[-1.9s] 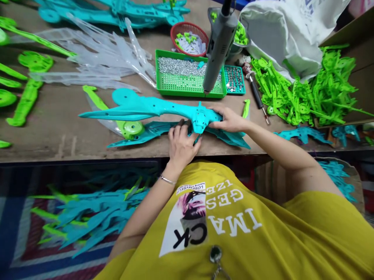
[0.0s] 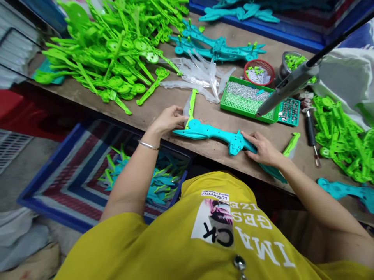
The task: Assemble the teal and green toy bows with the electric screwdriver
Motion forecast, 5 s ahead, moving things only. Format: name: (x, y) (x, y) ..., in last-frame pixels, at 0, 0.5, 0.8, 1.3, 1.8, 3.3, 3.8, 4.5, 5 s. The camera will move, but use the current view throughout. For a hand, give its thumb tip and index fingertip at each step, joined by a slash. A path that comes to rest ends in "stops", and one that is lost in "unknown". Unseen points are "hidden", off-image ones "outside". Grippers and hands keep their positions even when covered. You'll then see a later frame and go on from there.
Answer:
teal toy bow body: (231, 139) (235, 144) (236, 145) (240, 145) (241, 142) (229, 136) (227, 134) (222, 126) (221, 125)
grey electric screwdriver: (288, 88) (288, 88) (288, 88) (288, 88) (288, 88) (288, 88) (288, 88) (288, 88) (309, 75)
left hand: (188, 119)/(184, 111) (239, 137)/(241, 128) (238, 141)/(239, 137) (240, 147)/(239, 139) (240, 147)/(240, 137) (269, 159)/(255, 156) (268, 155)/(252, 150) (264, 148)/(250, 145) (262, 144)/(253, 144)
right hand: (246, 151)/(240, 131) (245, 156)/(243, 141) (237, 157)/(236, 155) (235, 148)/(234, 148) (254, 147)/(250, 144) (260, 162)/(255, 159) (269, 171)/(269, 181) (274, 112)/(293, 96) (275, 87)/(278, 78)

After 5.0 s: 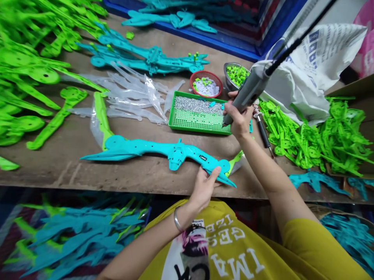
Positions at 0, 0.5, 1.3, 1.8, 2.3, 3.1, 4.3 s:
teal toy bow body: (174, 153) (174, 152) (176, 153) (176, 153) (175, 154) (173, 156) (197, 168)
grey electric screwdriver: (248, 93) (245, 99) (281, 161) (271, 174) (271, 172) (219, 117) (219, 117)
left hand: (222, 167)/(216, 164) (222, 164)/(214, 163) (224, 164)/(215, 163) (224, 164)/(216, 162) (224, 164)/(217, 163) (87, 157)/(71, 157) (139, 178)/(137, 167)
right hand: (223, 104)/(224, 93) (222, 100)/(220, 100) (245, 160)/(245, 148) (232, 176)/(227, 173) (235, 180)/(230, 166) (205, 163)/(215, 142) (141, 164)/(164, 166)

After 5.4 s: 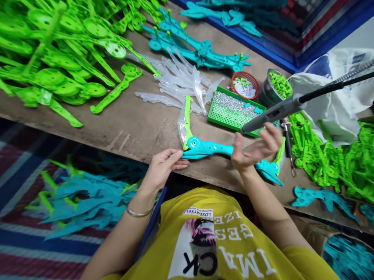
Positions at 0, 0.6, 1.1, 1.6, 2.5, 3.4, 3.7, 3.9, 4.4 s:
grey electric screwdriver: (273, 114) (270, 93) (264, 97) (260, 94) (203, 139) (297, 125) (294, 125) (295, 126) (317, 124)
left hand: (185, 153)/(182, 155) (185, 151)/(183, 154) (185, 151)/(182, 154) (184, 151)/(182, 153) (180, 151)/(184, 156) (163, 153)/(161, 155) (187, 129)/(185, 126) (234, 108)/(235, 111) (242, 106)/(247, 103)
right hand: (237, 134)/(256, 123) (236, 105)/(241, 89) (244, 89)/(239, 86) (240, 90)/(237, 92) (168, 151)/(176, 152) (266, 125)/(265, 125) (266, 126)/(270, 120) (265, 127)/(267, 121) (283, 122)/(285, 117)

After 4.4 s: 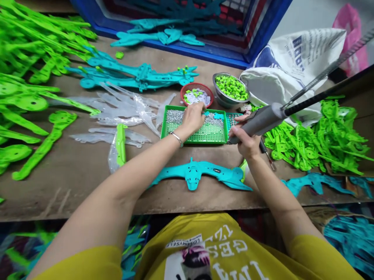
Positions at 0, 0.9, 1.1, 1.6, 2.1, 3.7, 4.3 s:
grey electric screwdriver: (260, 123) (239, 111) (250, 107) (285, 146) (276, 154) (250, 158) (266, 129)
left hand: (202, 115)/(206, 111) (208, 166)/(213, 165) (212, 169)/(218, 170) (214, 172)/(218, 172) (215, 173)/(219, 173) (214, 184)/(223, 175) (215, 181)/(210, 161)
right hand: (232, 127)/(235, 120) (217, 112)/(219, 112) (223, 111)/(223, 110) (249, 151)/(245, 141) (237, 161)/(236, 149) (215, 172)/(214, 167) (233, 142)/(235, 132)

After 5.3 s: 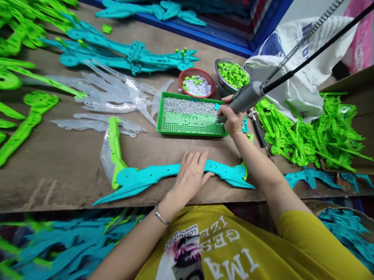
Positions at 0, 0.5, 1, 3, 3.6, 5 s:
grey electric screwdriver: (243, 100) (267, 108) (255, 152) (239, 158) (254, 104) (259, 158)
left hand: (211, 171)/(207, 151) (210, 179)/(198, 155) (209, 179)/(199, 157) (206, 174)/(199, 158) (216, 179)/(207, 157) (218, 176)/(211, 158)
right hand: (220, 103)/(223, 106) (230, 117)/(231, 111) (222, 161)/(225, 149) (207, 176)/(212, 165) (230, 104)/(232, 102) (223, 168)/(226, 161)

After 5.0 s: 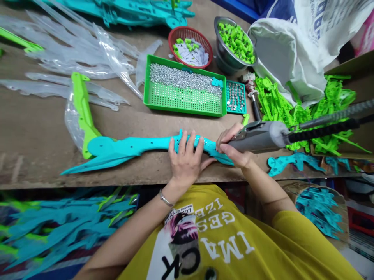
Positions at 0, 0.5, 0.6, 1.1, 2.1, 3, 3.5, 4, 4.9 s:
grey electric screwdriver: (257, 138) (271, 85) (261, 81) (250, 74) hidden (249, 73) (267, 67) (213, 112) (238, 71)
left hand: (212, 157)/(205, 139) (212, 157)/(205, 139) (212, 157)/(204, 139) (214, 157)/(203, 139) (213, 157)/(205, 138) (187, 161)/(179, 136) (191, 160)/(182, 136) stops
right hand: (218, 147)/(221, 141) (240, 86)/(244, 80) (234, 79)/(239, 74) (224, 74)/(227, 74) unknown

